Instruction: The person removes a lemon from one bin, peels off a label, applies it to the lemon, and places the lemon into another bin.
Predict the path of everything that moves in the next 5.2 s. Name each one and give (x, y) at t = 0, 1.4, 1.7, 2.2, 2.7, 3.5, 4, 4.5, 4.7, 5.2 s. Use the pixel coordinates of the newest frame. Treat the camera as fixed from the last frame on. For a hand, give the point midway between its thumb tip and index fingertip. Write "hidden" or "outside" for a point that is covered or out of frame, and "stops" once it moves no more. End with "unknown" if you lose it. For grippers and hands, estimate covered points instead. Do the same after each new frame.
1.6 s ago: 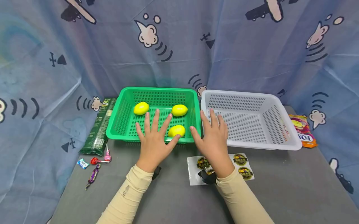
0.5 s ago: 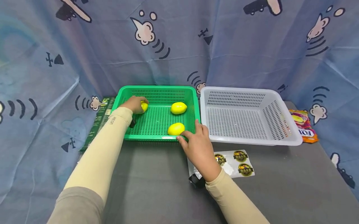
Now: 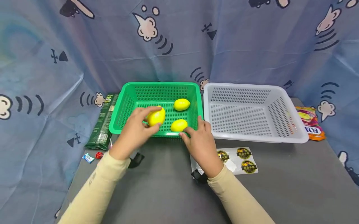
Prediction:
yellow lemon: (156, 116) (167, 154) (167, 154) (167, 154) (180, 155) (181, 154) (180, 152) (182, 155) (179, 154) (189, 157)
round black and gold sticker: hidden (204, 158) (207, 158) (214, 160) (189, 155) (184, 155) (183, 154) (186, 157) (188, 158) (192, 161)
left hand: (168, 118) (212, 157) (213, 157) (201, 155) (191, 155) (184, 149) (187, 149) (187, 151) (188, 153) (191, 154)
right hand: (189, 133) (222, 158) (221, 157) (228, 160) (204, 156) (205, 151) (188, 148) (191, 150) (187, 154) (196, 157)

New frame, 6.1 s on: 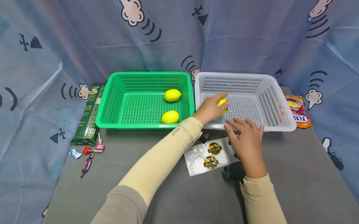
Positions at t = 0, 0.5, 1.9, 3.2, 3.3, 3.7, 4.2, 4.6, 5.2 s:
yellow lemon: (222, 105) (235, 108) stops
yellow lemon: (170, 117) (170, 117) (173, 104) (166, 149) (166, 149) (166, 149) (166, 149) (164, 148) (170, 141)
round black and gold sticker: (210, 162) (210, 162) (210, 162) (210, 162) (210, 162) (206, 164) (213, 164) (200, 157) (173, 142)
left hand: (234, 97) (203, 133) (185, 105) (211, 154) (211, 154) (211, 158) (212, 159) (178, 144) (175, 134)
right hand: (232, 123) (234, 119) (182, 124) (222, 149) (223, 154) (220, 159) (224, 163) (210, 155) (183, 141)

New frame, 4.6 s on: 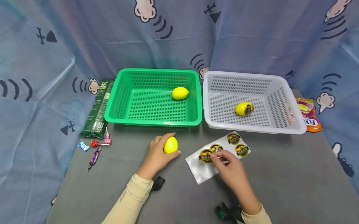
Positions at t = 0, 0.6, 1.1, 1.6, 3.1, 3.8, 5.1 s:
yellow lemon: (171, 146) (177, 139) (177, 142) (181, 142) (216, 106) (220, 113) (220, 113)
round black and gold sticker: (206, 156) (181, 141) (179, 143) (186, 144) (215, 105) (218, 119) (218, 119)
left hand: (184, 143) (182, 132) (180, 134) (184, 135) (227, 101) (231, 117) (190, 91)
right hand: (216, 155) (190, 140) (196, 136) (189, 133) (241, 125) (243, 125) (185, 123)

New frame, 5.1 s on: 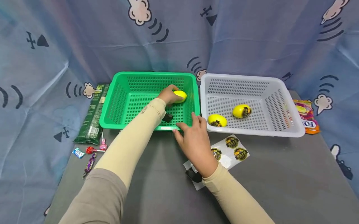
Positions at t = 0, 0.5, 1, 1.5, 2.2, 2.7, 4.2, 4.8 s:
yellow lemon: (179, 96) (169, 95) (169, 163) (169, 155) (169, 155) (169, 155) (180, 155) (181, 164)
white sticker sheet: (219, 160) (219, 160) (219, 160) (213, 163) (215, 166) (215, 172) stops
round black and gold sticker: (216, 154) (216, 154) (216, 154) (216, 154) (210, 159) (218, 168) (183, 155) (185, 157)
left hand: (187, 94) (179, 96) (177, 164) (208, 163) (217, 159) (223, 164) (185, 147) (187, 147)
right hand: (182, 127) (182, 126) (181, 126) (217, 128) (232, 157) (229, 168) (198, 155) (186, 151)

